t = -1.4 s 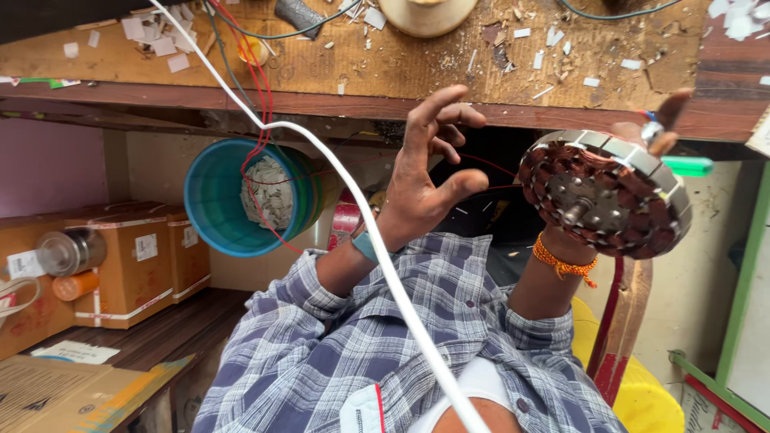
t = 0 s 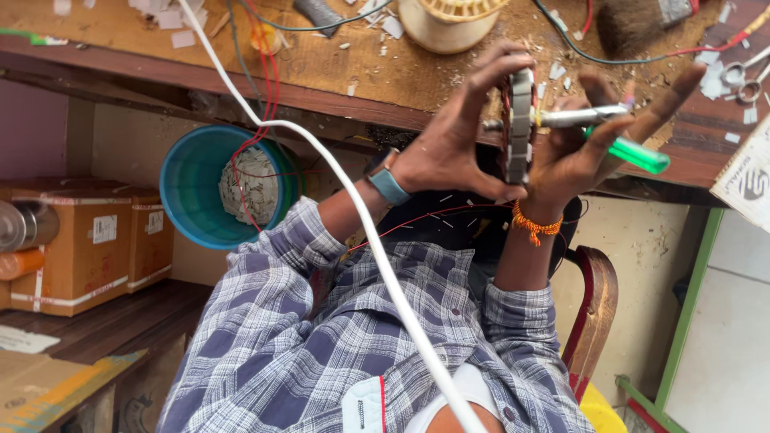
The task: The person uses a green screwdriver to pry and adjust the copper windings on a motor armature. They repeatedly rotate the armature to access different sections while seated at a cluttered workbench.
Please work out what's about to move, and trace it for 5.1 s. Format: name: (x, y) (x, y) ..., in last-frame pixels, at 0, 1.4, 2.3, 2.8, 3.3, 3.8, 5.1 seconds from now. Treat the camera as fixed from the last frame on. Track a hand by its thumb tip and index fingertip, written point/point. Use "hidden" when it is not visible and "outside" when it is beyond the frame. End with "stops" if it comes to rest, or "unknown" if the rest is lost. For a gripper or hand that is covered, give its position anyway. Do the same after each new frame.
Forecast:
motor armature with copper windings: (520, 125) (514, 108) (515, 123) (515, 121) (518, 125) (518, 125) (510, 124)
green-handled screwdriver: (620, 147) (545, 232) (558, 241) (567, 256) (574, 237) (590, 226) (658, 233)
left hand: (520, 196)/(519, 61) (515, 178)/(521, 81) (508, 192)/(525, 112) (505, 190)/(524, 113) (502, 193)/(533, 121) (500, 199)/(531, 125) (498, 196)/(522, 118)
right hand: (638, 131)/(685, 96) (526, 223)/(549, 224) (543, 229)/(558, 217) (552, 243)/(572, 236) (552, 220)/(574, 212) (564, 215)/(592, 201) (641, 214)/(655, 199)

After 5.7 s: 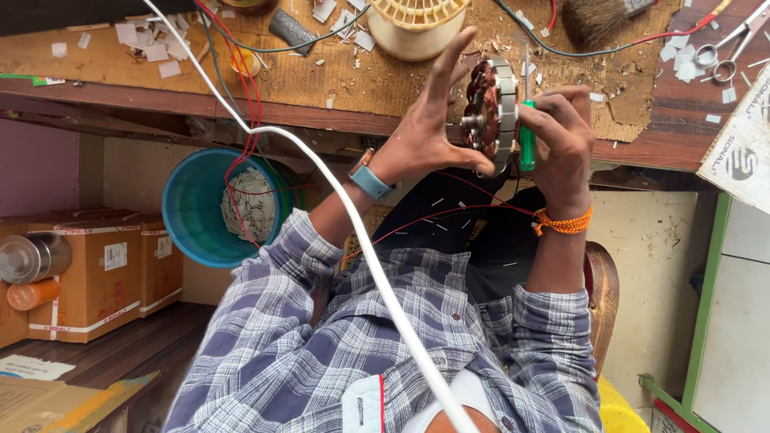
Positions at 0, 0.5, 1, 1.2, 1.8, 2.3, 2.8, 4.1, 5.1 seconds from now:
motor armature with copper windings: (494, 118) (489, 114) (483, 107) (486, 116) (487, 119) (488, 116) (493, 120) (511, 123) (513, 124)
green-handled screwdriver: (527, 125) (523, 117) (612, 212) (564, 230) (551, 219) (548, 219) (548, 222) (551, 226) (576, 217)
left hand: (486, 183)/(468, 45) (498, 184)/(490, 72) (502, 178)/(476, 70) (504, 184)/(481, 83) (509, 186)/(486, 88) (511, 180)/(485, 87) (510, 181)/(495, 89) (506, 187)/(526, 108) (526, 190)/(516, 96)
right hand: (517, 125)/(513, 104) (513, 113)/(506, 101) (598, 227)/(607, 185) (550, 231)/(565, 210) (537, 221)/(552, 202) (532, 203)/(551, 198) (532, 209)/(544, 194) (539, 210)/(556, 206) (549, 202)/(571, 196)

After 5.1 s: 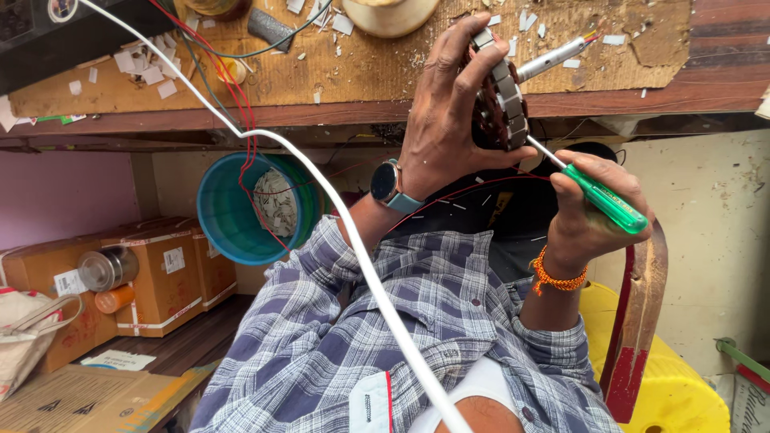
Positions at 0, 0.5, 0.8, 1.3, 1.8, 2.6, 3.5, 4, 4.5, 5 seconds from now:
motor armature with copper windings: (500, 90) (480, 92) (473, 92) (468, 88) (463, 90) (473, 82) (491, 91) (499, 94) (506, 89) (497, 87)
green-handled screwdriver: (587, 186) (564, 199) (556, 195) (558, 201) (553, 195) (576, 173) (568, 190) (592, 183) (599, 110) (640, 198)
left hand: (529, 161)/(492, 59) (517, 161)/(477, 64) (511, 157)/(472, 68) (511, 154)/(461, 65) (506, 159)/(451, 73) (518, 138)/(467, 50) (523, 150)/(500, 71) (525, 150)/(514, 80) (517, 151)/(525, 73) (512, 154)/(515, 81)
right hand: (553, 173)/(581, 162) (536, 191)/(562, 173) (530, 185)/(553, 166) (539, 195)/(560, 180) (532, 192)/(548, 176) (537, 154)/(557, 140) (549, 179)/(565, 164) (561, 167)/(578, 150) (546, 114)/(570, 78) (614, 197)/(634, 169)

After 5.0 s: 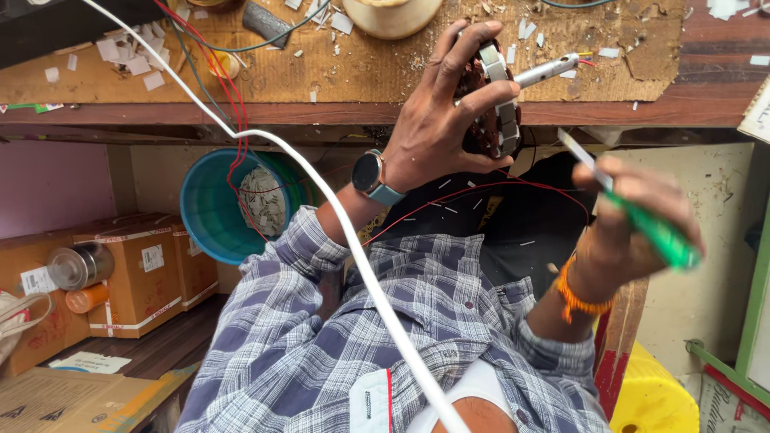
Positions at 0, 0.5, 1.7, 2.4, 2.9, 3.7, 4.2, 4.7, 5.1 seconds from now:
motor armature with copper windings: (493, 99) (492, 104) (490, 73) (486, 82) (479, 85) (490, 83) stops
green-handled screwdriver: (632, 210) (542, 52) (557, 31) (561, 204) (551, 199) (583, 180) (591, 178) (609, 158) (598, 172)
left hand: (507, 164)/(512, 94) (493, 172)/(510, 90) (496, 160)/(487, 29) (515, 153)/(477, 38) (515, 154)/(471, 47) (518, 149)/(483, 49) (522, 147)/(497, 43) (516, 147)/(491, 48) (515, 152)/(498, 51)
right hand: (607, 209)/(625, 182) (508, 54)/(533, 32) (524, 36)/(542, 9) (538, 203)/(563, 182) (526, 194)/(550, 173) (561, 170)/(575, 147) (573, 169)/(587, 144) (580, 151)/(595, 132) (560, 158)/(581, 137)

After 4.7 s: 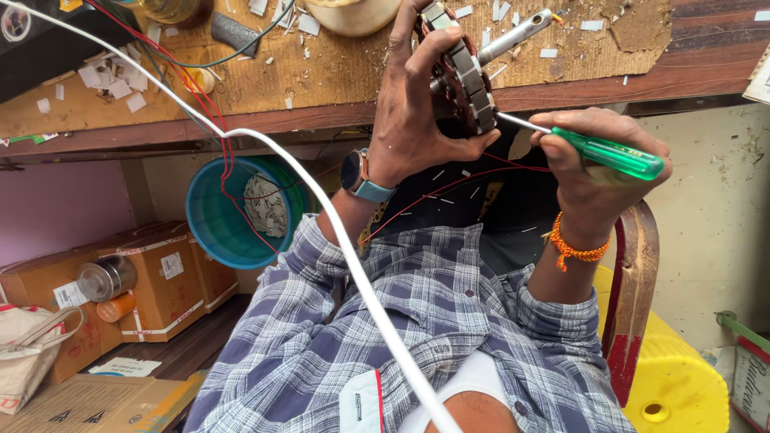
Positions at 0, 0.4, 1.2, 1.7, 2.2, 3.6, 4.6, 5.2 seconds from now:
green-handled screwdriver: (581, 143) (571, 159) (581, 152) (549, 180) (574, 136) (548, 189) (533, 193) (531, 192)
left hand: (494, 135)/(447, 37) (492, 140)/(453, 40) (493, 142)/(454, 40) (494, 138)/(451, 36) (497, 144)/(466, 41) (491, 139)/(452, 41) (498, 139)/(463, 41) (503, 134)/(450, 35)
right hand: (549, 139)/(566, 116) (530, 147)/(552, 123) (558, 154)/(577, 130) (529, 167)/(544, 146) (525, 133)/(548, 103) (521, 181)/(539, 161) (512, 175)/(527, 157) (513, 194)/(522, 157)

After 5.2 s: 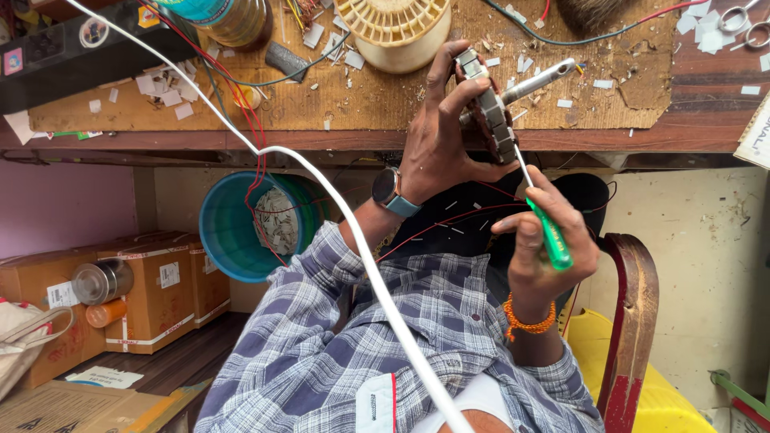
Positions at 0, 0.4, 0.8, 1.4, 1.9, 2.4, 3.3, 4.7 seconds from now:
motor armature with copper windings: (486, 106) (499, 110) (505, 106) (481, 101) (485, 105) (492, 104) (500, 107) (490, 112)
green-handled screwdriver: (543, 218) (580, 205) (560, 216) (554, 232) (538, 228) (545, 210) (569, 183) (552, 221)
left hand: (516, 169)/(479, 81) (517, 171)/(498, 92) (502, 183)/(505, 68) (503, 166)/(478, 62) (501, 172)/(485, 84) (500, 169)/(496, 83) (499, 183)/(510, 79) (510, 177)/(493, 94)
right hand: (527, 217)/(535, 187) (575, 200)/(571, 177) (544, 212)/(549, 181) (546, 237)/(547, 207) (526, 225)/(534, 201) (530, 201)/(540, 184) (540, 179)/(559, 157) (543, 218)/(555, 197)

